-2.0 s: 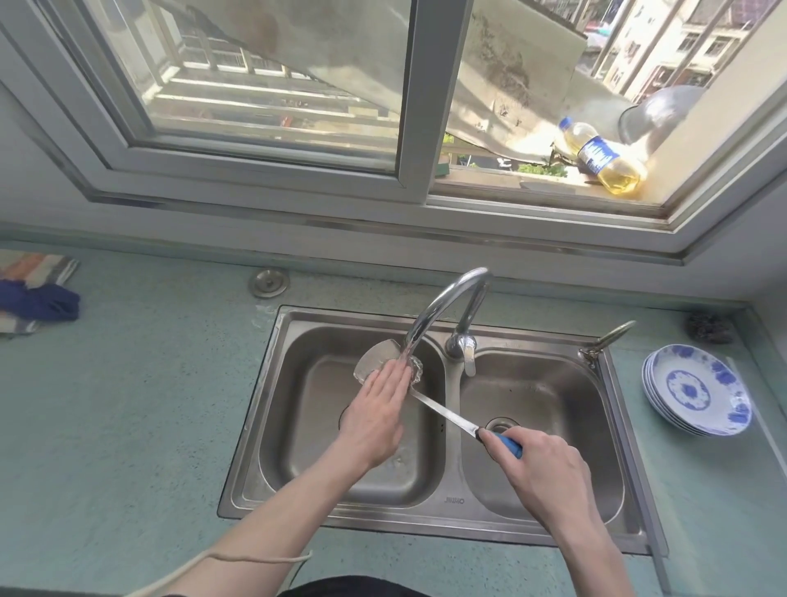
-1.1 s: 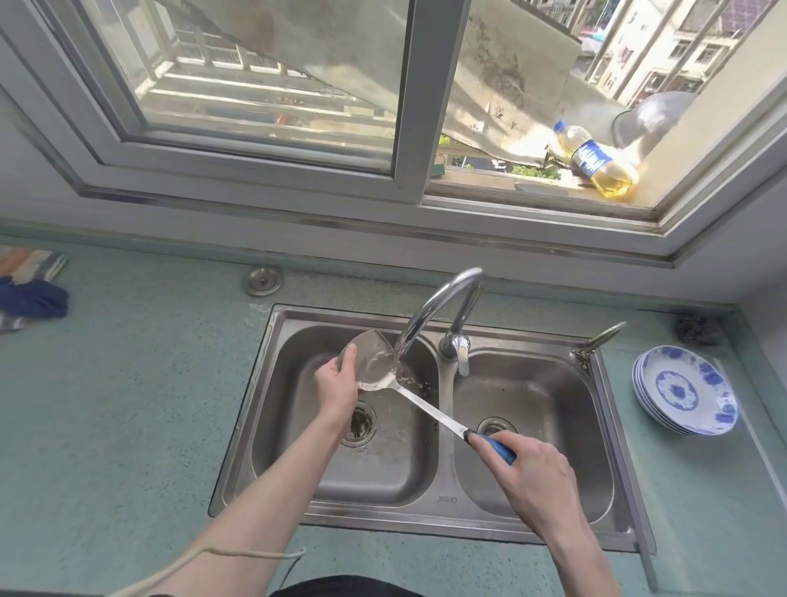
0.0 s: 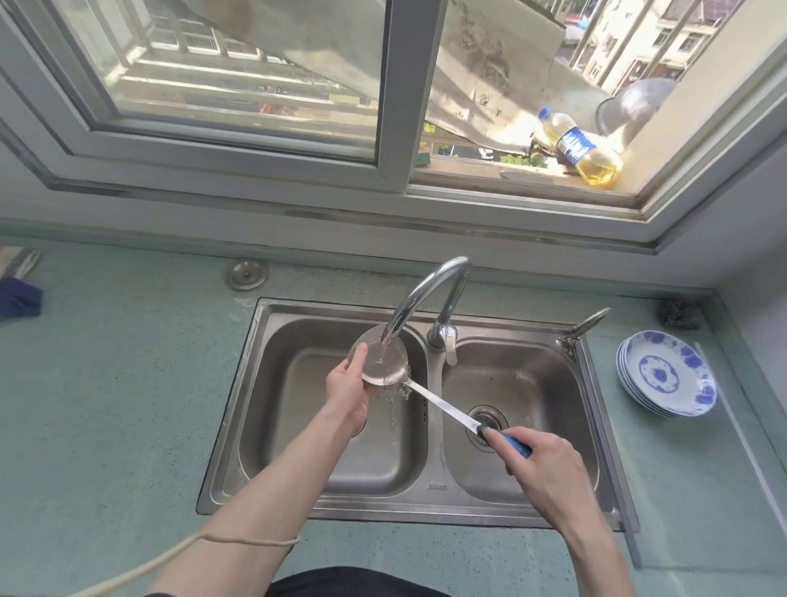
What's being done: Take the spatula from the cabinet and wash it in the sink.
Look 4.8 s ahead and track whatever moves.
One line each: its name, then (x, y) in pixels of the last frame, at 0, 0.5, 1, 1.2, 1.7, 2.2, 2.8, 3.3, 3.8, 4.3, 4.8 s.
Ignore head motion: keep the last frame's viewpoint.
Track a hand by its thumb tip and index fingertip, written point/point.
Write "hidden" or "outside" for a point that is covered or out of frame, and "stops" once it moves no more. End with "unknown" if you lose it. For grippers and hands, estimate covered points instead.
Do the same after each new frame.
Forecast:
metal spatula with blue handle: (440, 404) (414, 389) (407, 377) (403, 373) (404, 374) (377, 357) (373, 351) (369, 353) (372, 363) (426, 379) (443, 400)
left hand: (369, 351)/(376, 352) (365, 343)/(380, 360) (381, 353)/(384, 356) (385, 353)/(390, 353) (364, 343)/(371, 349) (345, 330)/(356, 334) (377, 344)/(380, 346) (375, 344)/(377, 347) (366, 348)/(376, 354) (374, 345)/(370, 350) (350, 355)/(371, 358)
right hand: (488, 430)/(497, 454) (462, 415)/(469, 433) (481, 401)/(483, 428) (473, 394)/(481, 427) (475, 393)/(488, 424) (446, 378)/(454, 409) (434, 372)/(444, 404) (429, 371)/(439, 406) (429, 380)/(445, 421) (495, 394)/(510, 433) (512, 408)/(534, 455)

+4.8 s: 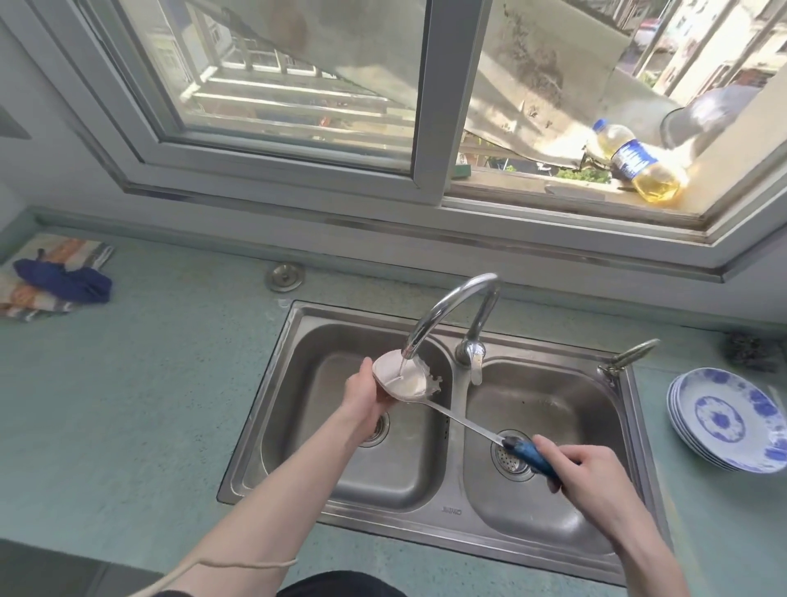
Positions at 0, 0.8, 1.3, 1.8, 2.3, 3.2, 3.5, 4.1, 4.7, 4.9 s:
metal spatula with blue handle: (461, 420) (461, 413) (454, 415) (459, 410) (440, 405) (451, 400) (448, 412) (440, 409) (432, 393) (433, 392)
left hand: (372, 364)/(393, 369) (392, 371)/(403, 363) (373, 361)/(379, 362) (425, 373)/(428, 348) (395, 357)/(387, 340) (398, 353)/(388, 333) (399, 353)/(392, 340) (372, 357)/(368, 361) (374, 342)/(363, 339) (394, 348)/(379, 331)
right hand: (534, 438)/(554, 493) (511, 441)/(517, 484) (518, 432)/(522, 486) (524, 421)/(524, 466) (511, 410)/(511, 465) (525, 422)/(527, 468) (522, 434)/(523, 475) (513, 422)/(513, 465) (484, 423)/(508, 461) (473, 430)/(500, 456)

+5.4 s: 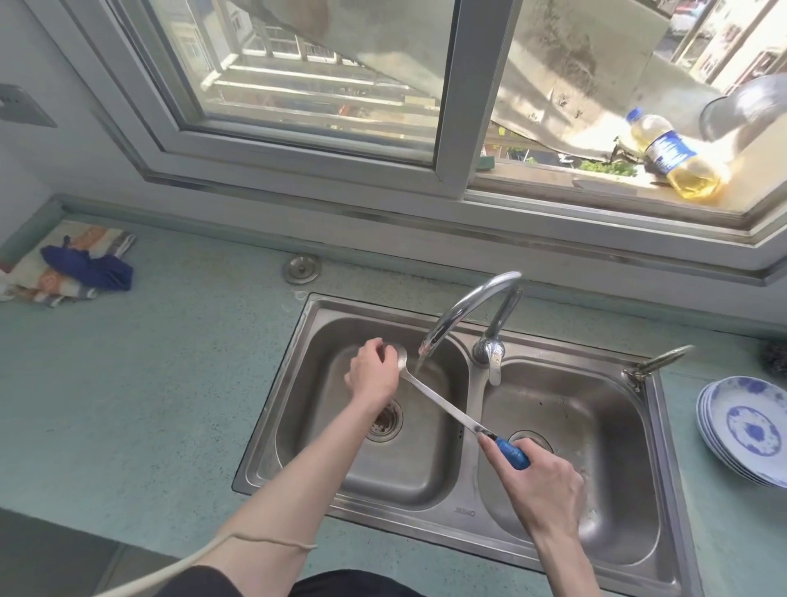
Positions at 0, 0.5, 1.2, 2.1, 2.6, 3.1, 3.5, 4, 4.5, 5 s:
metal spatula with blue handle: (439, 401) (495, 414) (491, 407) (451, 397) (444, 387) (423, 384) (419, 361) (413, 352) (407, 351) (416, 355)
left hand: (388, 346)/(385, 340) (433, 370)/(437, 366) (434, 367)/(432, 355) (390, 353)/(429, 358) (433, 357)/(425, 359) (395, 344)/(408, 350) (425, 359)/(431, 361) (435, 364)/(435, 364) (421, 353)/(424, 356) (444, 375)/(443, 377)
right hand: (481, 443)/(511, 475) (563, 444)/(560, 488) (560, 443)/(553, 489) (525, 437)/(515, 467) (508, 415)/(497, 448) (481, 414)/(480, 452) (476, 393)/(473, 431) (463, 379)/(462, 415) (461, 382)/(461, 417) (469, 387)/(469, 420)

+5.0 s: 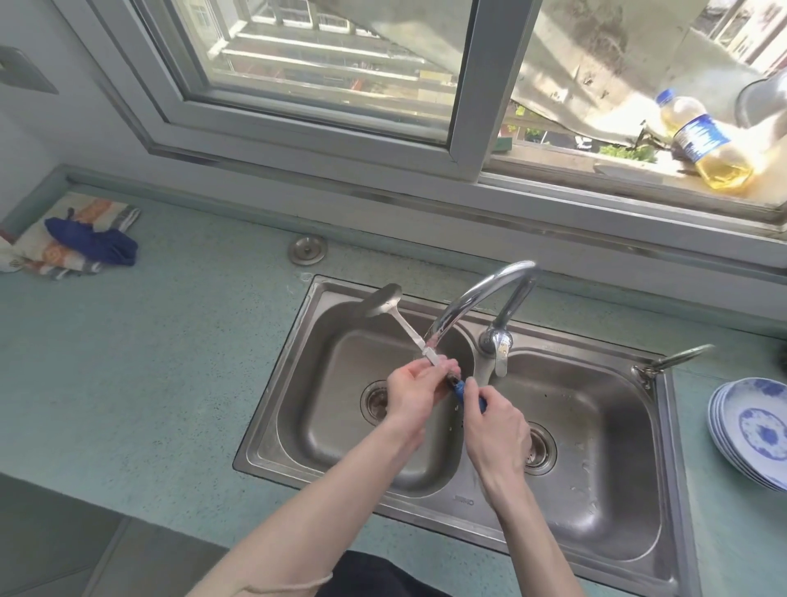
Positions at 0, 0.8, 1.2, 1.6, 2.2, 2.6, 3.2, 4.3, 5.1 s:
metal spatula with blue handle: (421, 343) (372, 323) (354, 328) (362, 328) (390, 335) (414, 354) (447, 381) (487, 399) (474, 414)
left hand: (449, 365)/(448, 366) (388, 325)/(389, 324) (371, 331)/(372, 330) (382, 331)/(380, 330) (412, 341)/(417, 345) (388, 323)/(392, 327) (415, 339)/(421, 344) (424, 344)/(422, 351) (383, 370)/(408, 368)
right hand: (474, 378)/(472, 411) (435, 348)/(425, 358) (417, 340)/(422, 367) (426, 339)/(424, 368) (438, 344)/(447, 370) (474, 376)/(485, 412) (500, 408)/(509, 446) (557, 430)/(553, 462) (524, 429)/(522, 478)

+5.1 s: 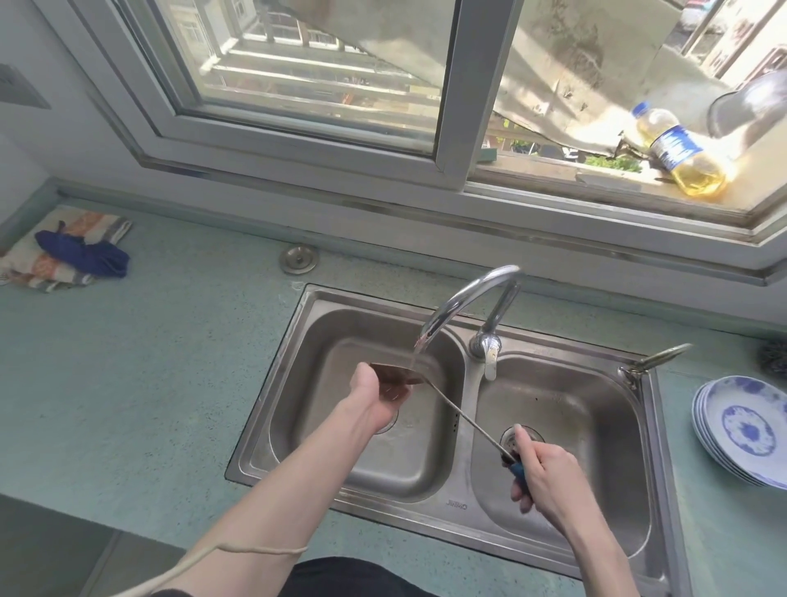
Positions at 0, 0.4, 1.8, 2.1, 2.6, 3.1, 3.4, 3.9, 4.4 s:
metal spatula with blue handle: (465, 417) (467, 417) (444, 411) (436, 405) (415, 405) (414, 423) (410, 428) (309, 452) outside
left hand: (375, 376)/(400, 373) (364, 352)/(389, 365) (443, 403)/(442, 403) (434, 397)/(435, 397) (415, 397)/(412, 397) (416, 406)/(405, 411) (409, 409)/(404, 413) (308, 433)/(308, 431) outside
right hand: (513, 430)/(513, 478) (495, 441)/(513, 464) (477, 397)/(492, 350) (482, 409)/(488, 360) (447, 440)/(448, 462) (446, 462)/(431, 488) (435, 471)/(418, 490) (332, 512)/(333, 527) outside

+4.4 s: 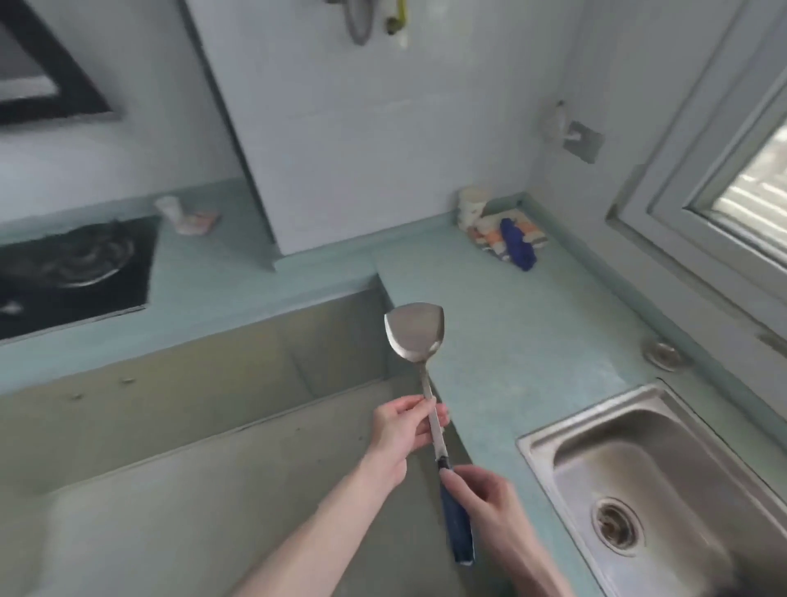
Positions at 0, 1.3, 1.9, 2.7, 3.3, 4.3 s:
metal spatula with blue handle: (434, 421) outside outside outside outside outside
left hand: (436, 403)/(435, 404) outside outside outside outside outside
right hand: (443, 475)/(441, 496) outside outside outside outside outside

